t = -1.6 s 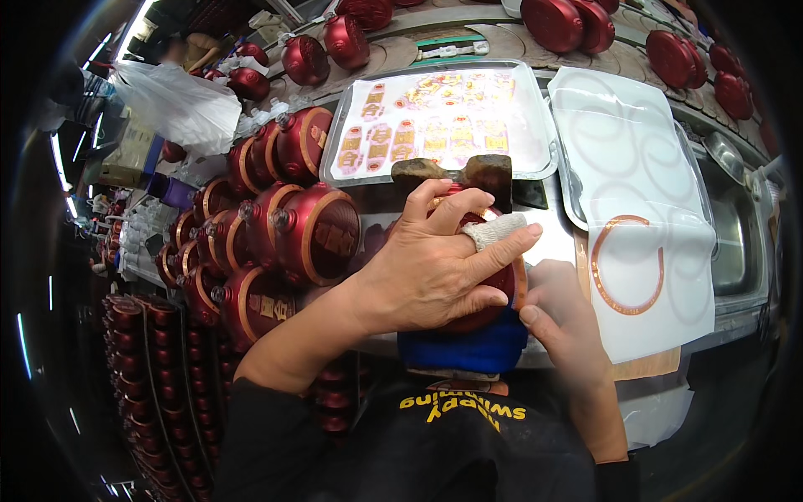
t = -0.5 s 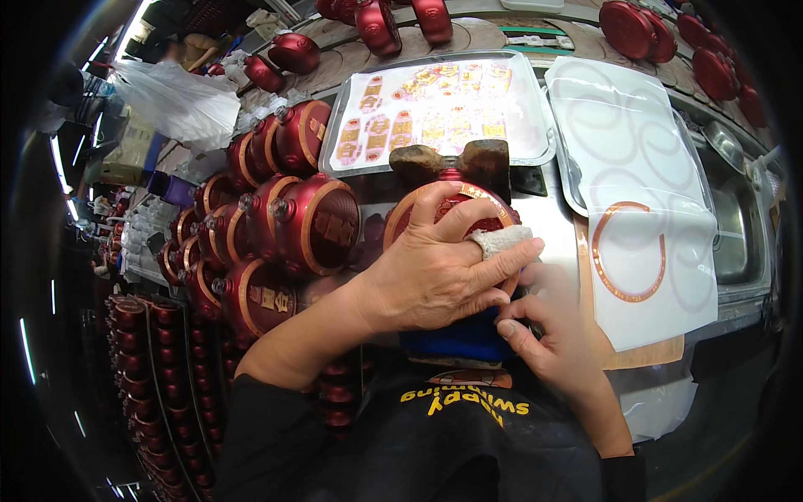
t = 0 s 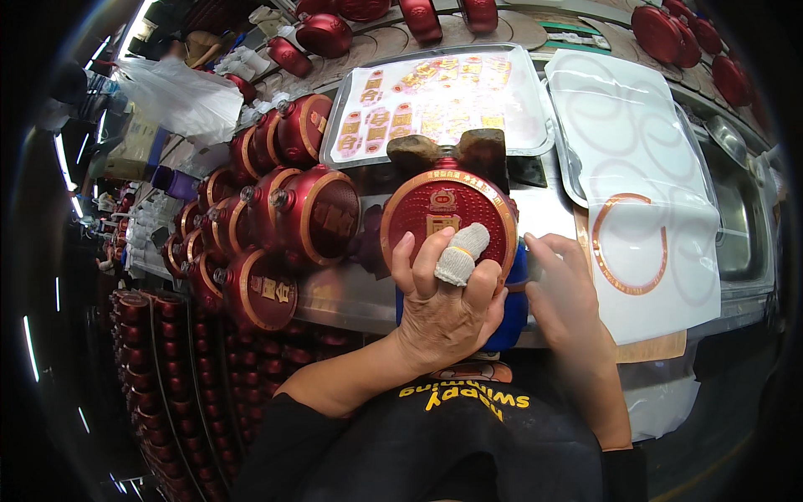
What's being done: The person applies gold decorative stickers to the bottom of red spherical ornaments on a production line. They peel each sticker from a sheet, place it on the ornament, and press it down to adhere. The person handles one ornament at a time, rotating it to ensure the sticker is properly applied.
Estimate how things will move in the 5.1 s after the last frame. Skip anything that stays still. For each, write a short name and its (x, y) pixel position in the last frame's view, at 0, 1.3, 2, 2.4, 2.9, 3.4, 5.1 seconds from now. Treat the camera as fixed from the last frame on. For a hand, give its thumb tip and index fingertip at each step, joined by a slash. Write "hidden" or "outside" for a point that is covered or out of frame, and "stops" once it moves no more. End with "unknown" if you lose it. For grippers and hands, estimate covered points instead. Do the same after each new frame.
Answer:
gold ring sticker: (511, 238) (509, 249) (502, 270) (506, 257) (509, 230) stops
left hand: (495, 286)/(488, 276) (498, 266)/(506, 215) (506, 294)/(513, 242) (489, 323)/(498, 284) (484, 315)/(503, 279) (489, 315)/(492, 280) (476, 298)/(476, 290)
right hand: (531, 288)/(528, 238) (543, 281)/(537, 231) (545, 282)/(539, 232) (536, 268)/(508, 225) (534, 282)/(506, 243) (531, 261)/(532, 214) (504, 243)/(510, 200)

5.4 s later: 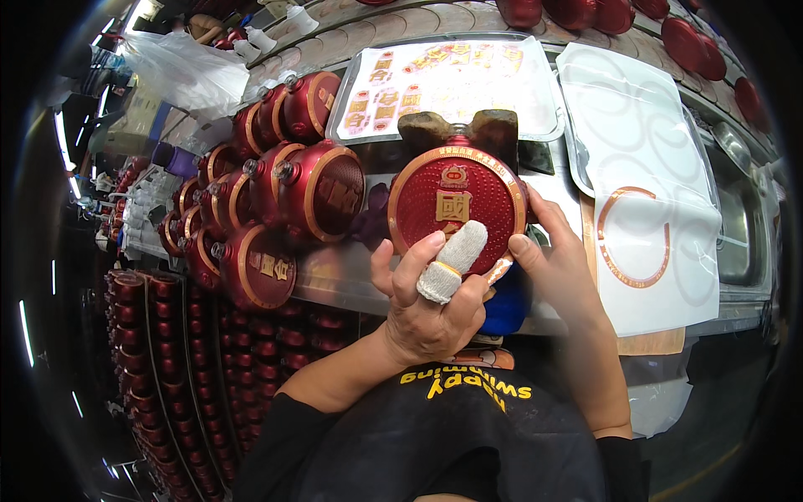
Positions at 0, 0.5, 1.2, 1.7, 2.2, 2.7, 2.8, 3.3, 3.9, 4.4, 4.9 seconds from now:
red round bottle with gold characters: (457, 211) (458, 212) (461, 210) (465, 209) (473, 208) stops
gold ring sticker: (519, 213) (522, 213) (526, 208) (530, 202) (533, 196) (528, 189) (527, 188) (528, 185) (524, 184) (527, 184) (531, 191)
left hand: (468, 283)/(471, 289) (449, 284)/(452, 288) (431, 272)/(408, 268) (429, 268)/(419, 266) (436, 266)/(421, 266) (436, 258)/(422, 259) (432, 257)/(418, 254) (461, 271)/(394, 206) (460, 265)/(398, 201) (477, 278)/(392, 203) (433, 255)/(405, 199)
right hand: (506, 237)/(523, 188) (493, 258)/(529, 193) (481, 268)/(541, 197) (481, 272)/(548, 197) (490, 268)/(551, 197) (490, 267)/(544, 196) (490, 266)/(544, 195) (493, 267)/(544, 199) (490, 268)/(541, 200) (500, 265)/(540, 202) (496, 267)/(544, 198)

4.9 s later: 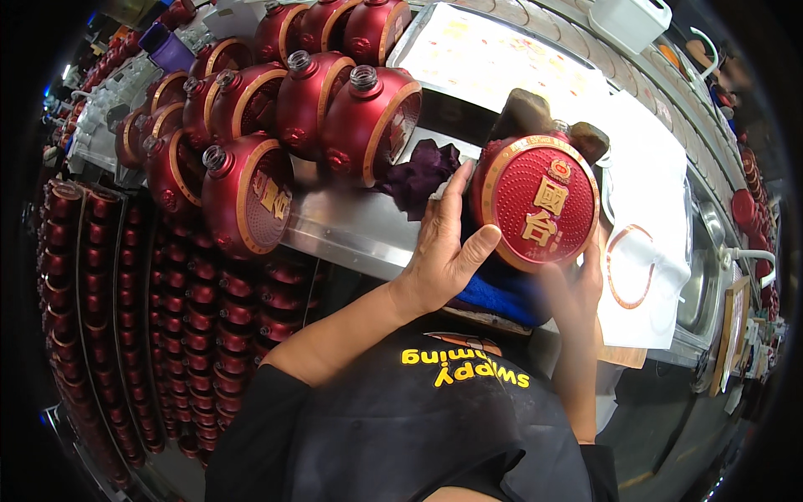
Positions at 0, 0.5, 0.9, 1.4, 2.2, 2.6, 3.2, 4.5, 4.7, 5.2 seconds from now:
gold ring sticker: (596, 206) (595, 212) (596, 202) (594, 198) (594, 197) (594, 197) (594, 196) (519, 147) (598, 218) (598, 218)
green scraper card: hidden hidden hidden hidden hidden hidden hidden hidden (619, 280) (587, 237)
left hand: (497, 235)/(463, 166) (491, 233)/(462, 165) (504, 242)/(464, 163) (512, 251)/(467, 163) (507, 251)/(467, 162) (514, 251)/(467, 161) (515, 247)/(467, 159) (577, 283)/(604, 229) (535, 325)/(568, 279) (495, 304)/(487, 224)

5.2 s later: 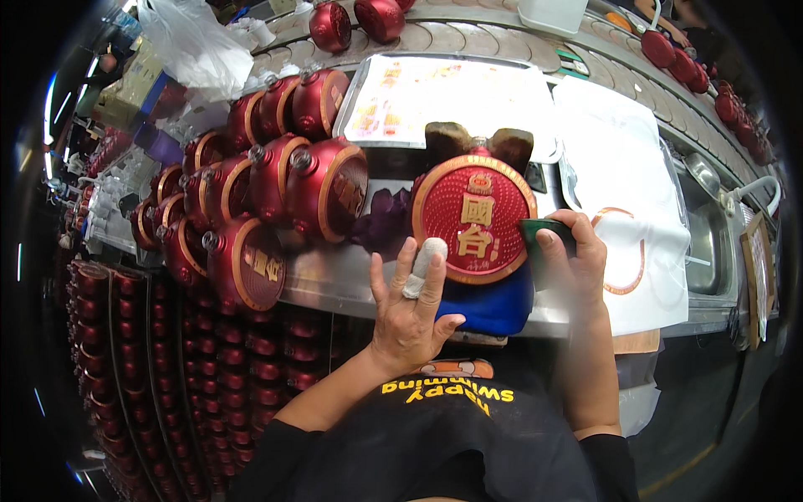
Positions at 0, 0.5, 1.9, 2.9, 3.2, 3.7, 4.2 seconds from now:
green scraper card: (546, 236) (566, 211) (553, 242) (553, 244) (553, 241) (537, 264) (544, 252)
dark purple cloth: (383, 220) (383, 220) (383, 220) (388, 206) (390, 201) (421, 176) (456, 164)
left hand: (464, 321)/(435, 251) (444, 285)/(403, 217) (448, 262)/(409, 199) (460, 255)/(463, 194) (394, 246)/(395, 205) (412, 204)/(417, 180) (440, 184)/(451, 158)
right hand: (537, 232)/(546, 222) (565, 206)/(571, 198) (542, 237)/(561, 233) (552, 239)/(553, 237) (552, 239)/(554, 236) (544, 243)/(549, 239) (542, 243)/(547, 237)

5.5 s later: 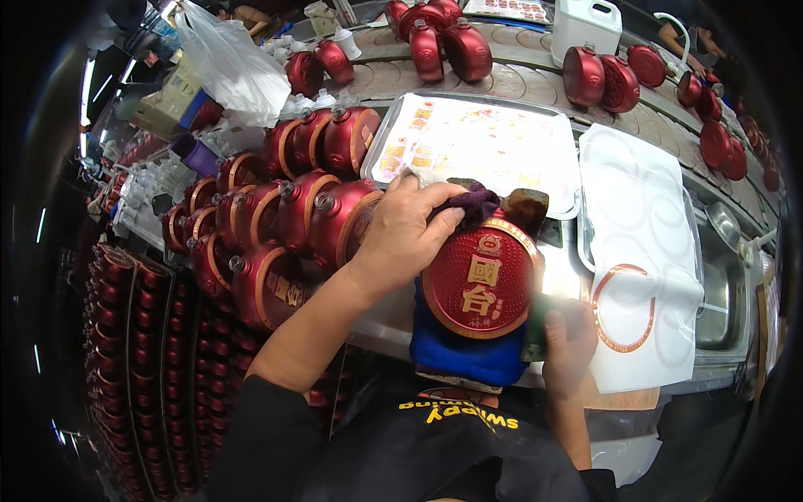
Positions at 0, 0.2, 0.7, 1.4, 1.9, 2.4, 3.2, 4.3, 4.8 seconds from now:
green scraper card: (542, 326) (540, 326) (544, 323) (552, 306) (551, 305) (551, 307) (550, 304) (548, 317) (574, 316)
dark purple cloth: (469, 203) (499, 209) (493, 266) (495, 274) (483, 297) (493, 292) (479, 302) (494, 278) (409, 253)
left hand: (460, 215)/(466, 195) (475, 223)/(492, 199) (485, 279)/(499, 261) (479, 308)/(496, 296) (467, 341)/(489, 316) (474, 317)/(494, 296) (462, 338)/(481, 316) (479, 309)/(505, 290) (413, 270)/(406, 238)
right hand: (549, 312)/(557, 309) (544, 310)/(553, 306) (547, 307)/(552, 304) (546, 302)/(551, 298) (546, 302)/(551, 297) (545, 303)/(550, 298) (547, 302)/(550, 297) (544, 304)/(549, 301) (577, 312)/(583, 294)

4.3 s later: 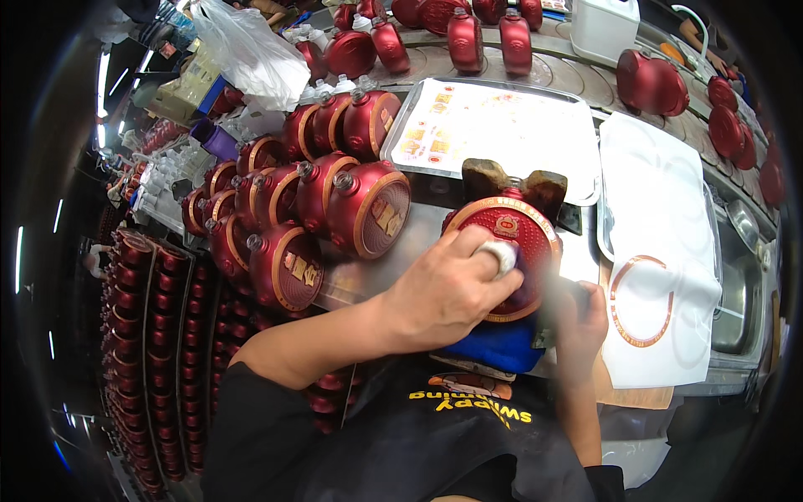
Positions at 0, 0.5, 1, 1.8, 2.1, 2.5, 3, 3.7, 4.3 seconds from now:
red round bottle with gold characters: (502, 256) (502, 256) (511, 272) (360, 330) (267, 338) (314, 312) (373, 274) (430, 208) (419, 226)
gold ring sticker: (557, 248) (557, 248) (562, 213) (433, 275) (268, 321) (336, 310) (382, 268) (447, 209) (435, 220)
green scraper card: (565, 305) (591, 305) hidden hidden hidden hidden (606, 192) (630, 268) hidden
dark purple cloth: (512, 264) (428, 236) (376, 242) (376, 242) (376, 242) (446, 230) (517, 220) (589, 255) (568, 245)
left hand: (495, 292)/(521, 273) (430, 252)/(424, 219) (509, 189)/(499, 194) (362, 269)/(366, 243) (232, 322)/(231, 300) (308, 304)/(289, 281) (371, 275)/(349, 249) (430, 198)/(404, 178) (495, 336)/(494, 317)
right hand: (561, 292)/(567, 289) (594, 302)/(601, 284) (573, 308)/(579, 267) (553, 298)/(543, 257) (430, 285)/(399, 260) (468, 216)/(461, 208) (604, 121)/(581, 99) (642, 223)/(638, 211) (559, 45)/(599, 23)

